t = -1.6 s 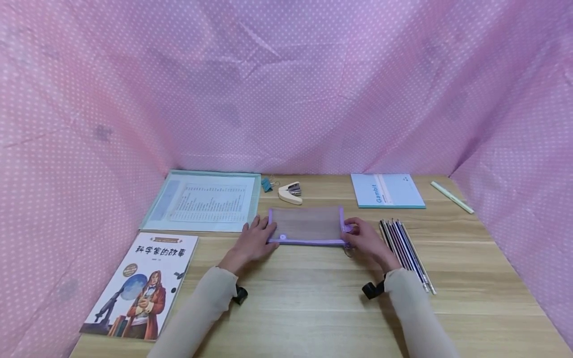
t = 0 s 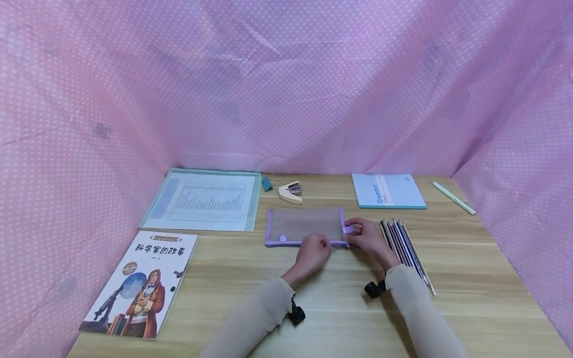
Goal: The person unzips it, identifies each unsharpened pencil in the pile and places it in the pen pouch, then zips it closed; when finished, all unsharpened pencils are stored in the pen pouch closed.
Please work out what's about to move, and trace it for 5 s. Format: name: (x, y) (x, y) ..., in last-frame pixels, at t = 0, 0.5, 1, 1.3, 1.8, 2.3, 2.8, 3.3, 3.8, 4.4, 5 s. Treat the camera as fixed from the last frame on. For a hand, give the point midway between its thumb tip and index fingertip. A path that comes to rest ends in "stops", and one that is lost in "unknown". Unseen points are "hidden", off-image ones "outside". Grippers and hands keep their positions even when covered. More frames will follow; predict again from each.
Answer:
purple mesh pen pouch: (305, 228) (306, 228) (305, 228) (304, 228) (305, 228) (305, 228) (304, 229) (300, 234) (292, 245) stops
unsharpened gold pencil: hidden hidden hidden hidden hidden hidden hidden hidden (418, 255) (420, 257) (444, 257)
left hand: (328, 252) (267, 249) (251, 251) (261, 241) (288, 244) (295, 241) (299, 248) (298, 253) stops
right hand: (344, 232) (344, 232) (343, 232) (343, 233) (343, 232) (341, 233) (340, 232) (358, 226) (420, 240) (423, 249) (441, 252)

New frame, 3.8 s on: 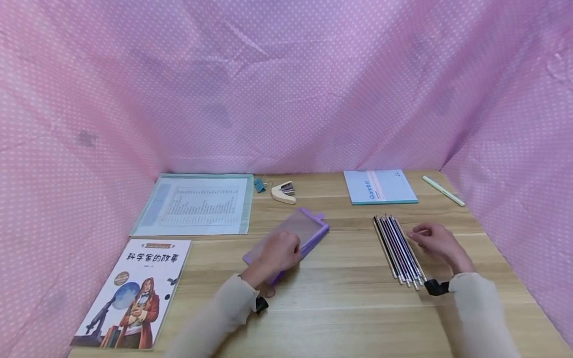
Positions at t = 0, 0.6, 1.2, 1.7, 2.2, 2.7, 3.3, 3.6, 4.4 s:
unsharpened gold pencil: (411, 249) (413, 251) (436, 250) (388, 253) (314, 260) hidden hidden hidden hidden
sharpened black and gold pencil: hidden hidden hidden hidden hidden hidden hidden (406, 250) (423, 245)
right hand: (412, 234) (416, 243) (433, 245) (385, 243) (311, 249) (303, 239) (356, 228) (410, 228) (426, 237)

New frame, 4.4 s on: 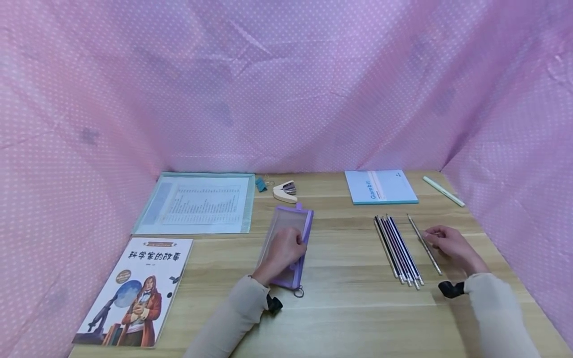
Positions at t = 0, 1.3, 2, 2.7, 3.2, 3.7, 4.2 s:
sharpened black and gold pencil: (424, 245) (439, 244) stops
unsharpened dark purple pencil: (406, 250) (406, 250) (419, 248) (364, 251) (326, 253) (305, 255) hidden
right hand: (427, 236) (431, 236) (415, 240) unknown

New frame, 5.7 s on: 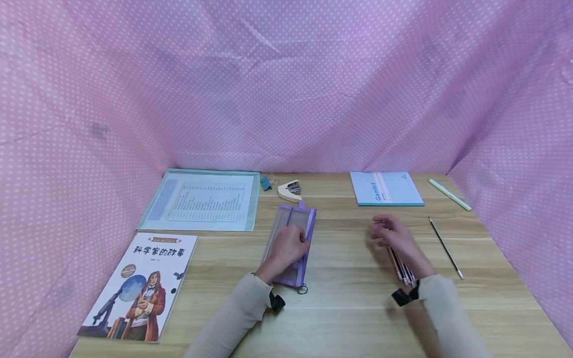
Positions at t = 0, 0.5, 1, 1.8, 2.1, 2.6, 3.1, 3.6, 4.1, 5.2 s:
sharpened blue-violet pencil: hidden (406, 250) (421, 248) (440, 249) stops
unsharpened dark striped pencil: hidden hidden (407, 256) (407, 256) (407, 256) (414, 257) (421, 255) (402, 245) (333, 257) hidden
right hand: (373, 224) (416, 241) (422, 244) (421, 244) (409, 247) (414, 248) (417, 250) (399, 241) (329, 248) (325, 233)

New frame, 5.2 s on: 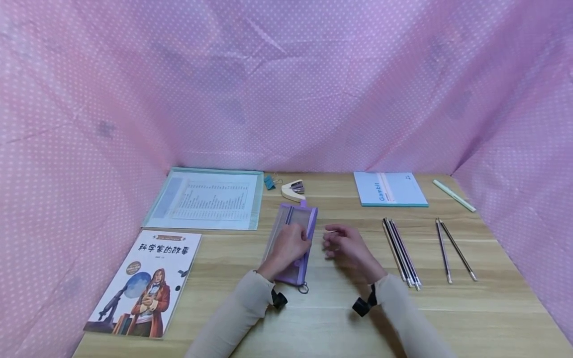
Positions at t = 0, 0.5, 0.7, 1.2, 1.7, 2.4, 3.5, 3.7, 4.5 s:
sharpened pink pencil: hidden hidden (405, 251) (416, 251) (432, 250) (439, 251) stops
unsharpened lavender pencil: hidden hidden hidden (403, 254) (403, 254) (406, 254) (366, 251) (336, 252) hidden
right hand: (328, 233) (404, 228) (411, 237) (418, 240) (432, 248) (411, 245) (361, 243) (331, 245) (307, 236)

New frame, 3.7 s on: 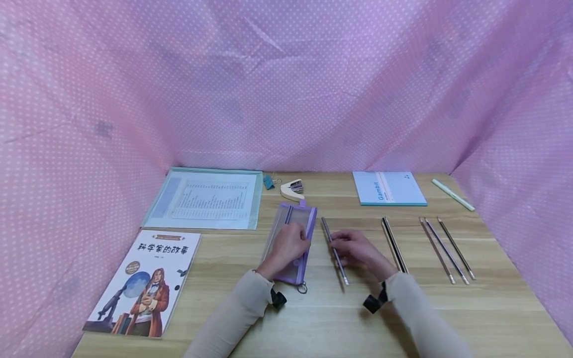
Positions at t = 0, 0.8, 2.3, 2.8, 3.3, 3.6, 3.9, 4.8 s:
sharpened gold pencil: hidden (398, 249) (399, 249) (417, 248) (423, 249) stops
right hand: (330, 244) (306, 236) (403, 245) (415, 245) (417, 242) (399, 244) (405, 243) (387, 241)

